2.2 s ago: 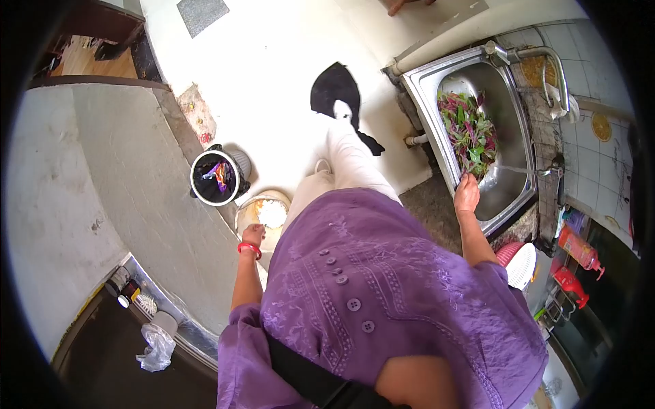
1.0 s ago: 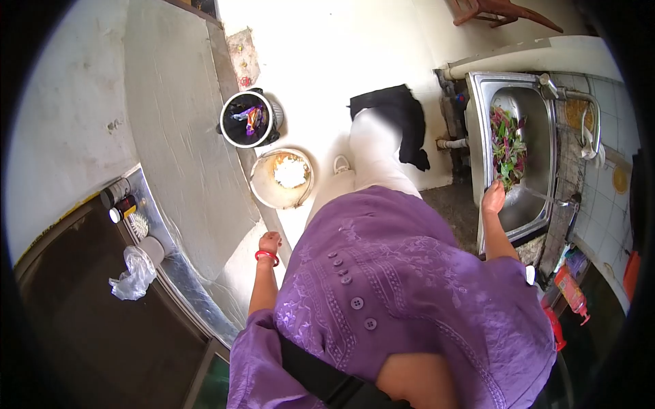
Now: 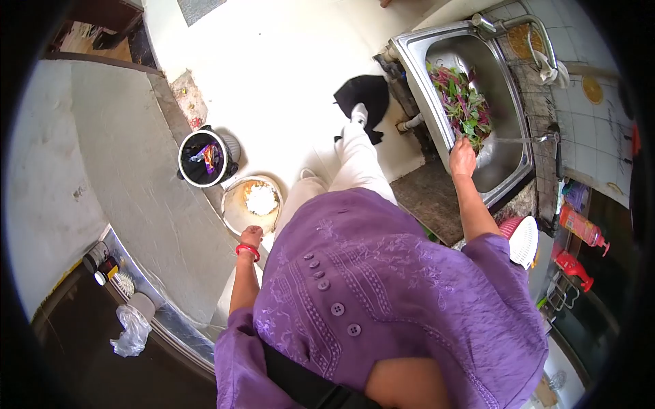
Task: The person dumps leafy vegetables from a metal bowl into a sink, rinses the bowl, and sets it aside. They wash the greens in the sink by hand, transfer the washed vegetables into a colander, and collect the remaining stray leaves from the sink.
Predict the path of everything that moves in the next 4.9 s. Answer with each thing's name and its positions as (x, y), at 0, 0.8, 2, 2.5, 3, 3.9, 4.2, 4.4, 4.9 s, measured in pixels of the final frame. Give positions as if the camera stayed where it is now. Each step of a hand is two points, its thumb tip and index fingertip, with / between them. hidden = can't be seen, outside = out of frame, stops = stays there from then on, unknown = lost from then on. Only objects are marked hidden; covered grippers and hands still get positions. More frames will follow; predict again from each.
left hand: (261, 227)/(261, 227) (276, 229)/(276, 230) (272, 215)/(272, 216) (279, 198)/(279, 199) (263, 223)/(261, 223) (302, 127)/(301, 127) (314, 98)/(311, 98) (300, 80)/(299, 81) (321, 59)/(319, 60)
right hand: (461, 138)/(462, 138) (461, 138)/(461, 142) (463, 138)/(461, 144) (464, 138)/(462, 143) (464, 140)/(462, 145) (459, 109)/(460, 113) (465, 132)/(464, 139) (477, 120)/(485, 134) (447, 88)/(453, 85)

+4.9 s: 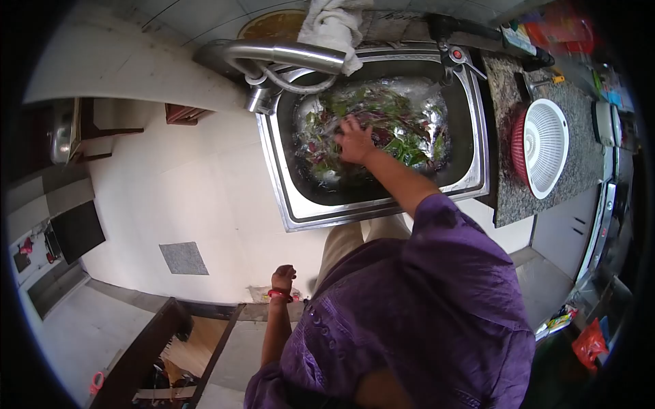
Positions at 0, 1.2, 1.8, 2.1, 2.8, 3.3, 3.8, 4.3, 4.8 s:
bunch of green and purple leafy vegetables: (368, 131) (360, 119) (374, 122) (374, 126) (369, 124) (374, 120) (369, 127) (377, 124) (376, 132)
left hand: (292, 268)/(292, 265) (347, 134)/(347, 140) (352, 154)/(353, 138) (351, 172)/(352, 153) (354, 170)/(352, 155) (335, 177)/(335, 162) (342, 130)/(352, 139) (341, 132)/(346, 123) (348, 158)/(338, 147)
right hand: (343, 152)/(340, 135) (367, 151)/(364, 147) (416, 119)/(416, 104) (373, 131)/(368, 124) (391, 132)/(385, 121) (332, 146)/(314, 133) (359, 145)/(356, 147) (410, 123)/(411, 103) (399, 162)/(394, 150)

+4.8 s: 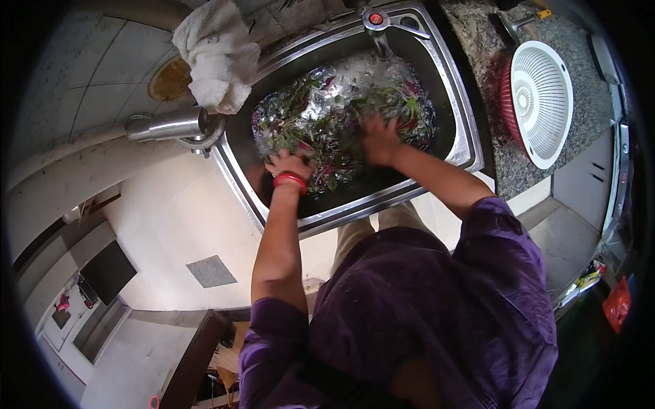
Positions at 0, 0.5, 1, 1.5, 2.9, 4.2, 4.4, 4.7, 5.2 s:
left hand: (315, 162)/(303, 151) (310, 168)/(300, 149) (333, 172)/(332, 150) (298, 188)/(296, 177) (331, 168)/(323, 150) (309, 177)/(313, 168) (293, 176)/(293, 169) (289, 172)/(284, 156) (320, 136)/(331, 145)
right hand: (372, 152)/(364, 139) (365, 134)/(358, 112) (359, 140)/(353, 124) (275, 158)/(267, 141) (376, 140)/(370, 127) (309, 96)/(311, 84) (269, 155)/(265, 136) (327, 158)/(319, 156) (363, 109)/(372, 111)

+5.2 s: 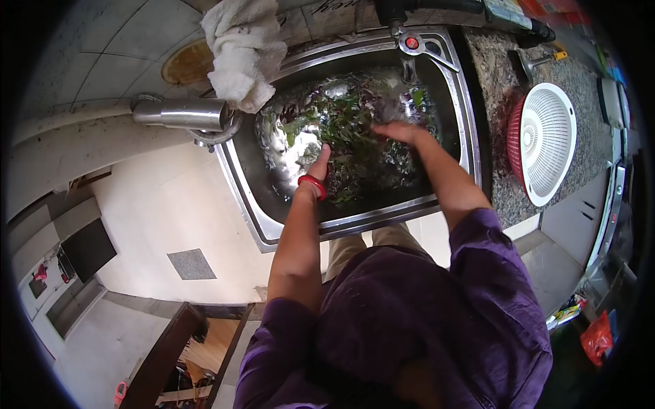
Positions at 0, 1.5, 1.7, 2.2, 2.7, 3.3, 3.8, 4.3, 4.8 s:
bunch of green and purple leafy vegetables: (350, 135) (325, 131) (324, 138) (332, 132) (334, 123) (325, 141) (317, 148) (337, 141) (336, 129)
left hand: (324, 146)/(333, 156) (324, 177)/(310, 162) (303, 169)/(299, 151) (320, 172)/(325, 157) (288, 180)/(285, 165) (294, 143)/(317, 142) (302, 139)/(315, 133) (296, 161)/(286, 139) (319, 166)/(310, 142)
right hand: (372, 126)/(379, 129) (360, 169)/(356, 155) (373, 130)/(371, 122) (365, 118)/(364, 113) (296, 164)/(284, 156) (329, 129)/(315, 136) (340, 142)/(338, 132) (378, 165)/(369, 157) (352, 162)/(350, 144)

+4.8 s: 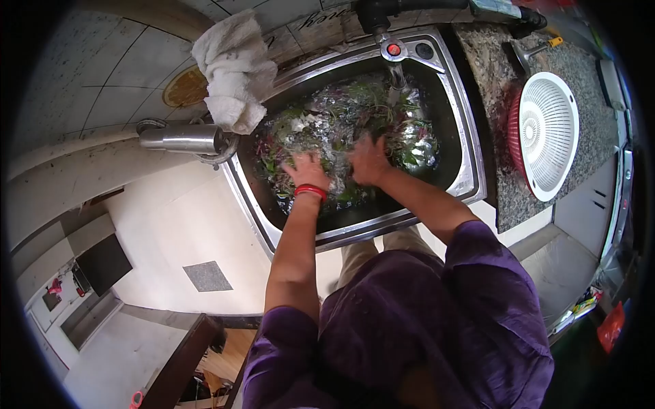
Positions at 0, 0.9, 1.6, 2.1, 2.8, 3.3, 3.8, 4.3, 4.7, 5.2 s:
bunch of green and purple leafy vegetables: (338, 138) (334, 142) (338, 153) (338, 143) (347, 153) (346, 154) (348, 147) (348, 143) (353, 152) (362, 163)
left hand: (323, 176)/(313, 153) (305, 139)/(317, 134) (299, 162)/(300, 137) (334, 194)/(320, 165) (324, 203)/(322, 177) (309, 199)/(303, 183) (293, 154)/(273, 152) (278, 137)/(259, 132) (336, 119)/(326, 104) (364, 130)/(350, 128)
right hand: (356, 171)/(352, 152) (324, 138)/(319, 144) (393, 122)/(398, 115) (358, 166)/(355, 154) (398, 153)/(390, 133) (418, 85)/(422, 62) (408, 105)/(415, 90) (389, 78)/(401, 75) (355, 142)/(353, 133) (371, 130)/(384, 129)

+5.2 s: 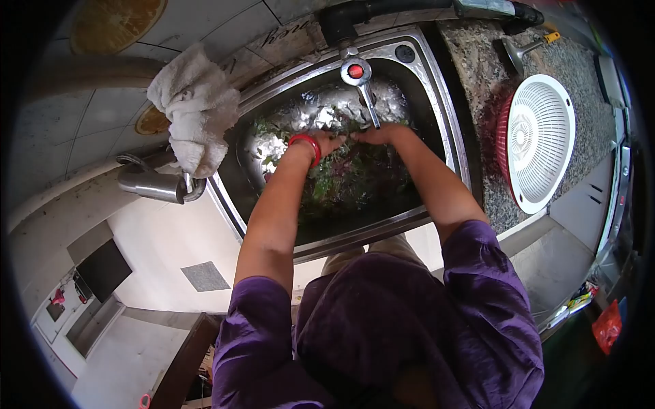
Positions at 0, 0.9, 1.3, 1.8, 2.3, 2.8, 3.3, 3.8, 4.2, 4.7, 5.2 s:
bunch of green and purple leafy vegetables: (343, 172) (313, 175) (301, 174) (312, 175) (326, 178) (447, 216) (608, 169) (534, 149) stops
left hand: (344, 139)/(330, 135) (290, 174)/(307, 174) (285, 185)/(300, 178) (280, 210)/(269, 184) (271, 226)/(264, 208) (270, 228)/(272, 218) (290, 219)/(293, 213) (289, 215)/(293, 209) (278, 217)/(283, 212) (265, 214)/(262, 204) (268, 163)/(254, 151)
right hand: (351, 138)/(366, 134) (296, 197)/(303, 187) (292, 199)/(293, 180) (318, 182)/(318, 171) (321, 195)/(325, 175) (473, 267)/(505, 211) (621, 185)/(627, 170) (526, 171)/(544, 133) (554, 140)/(563, 119) (592, 136)/(592, 120) (299, 113)/(306, 96)

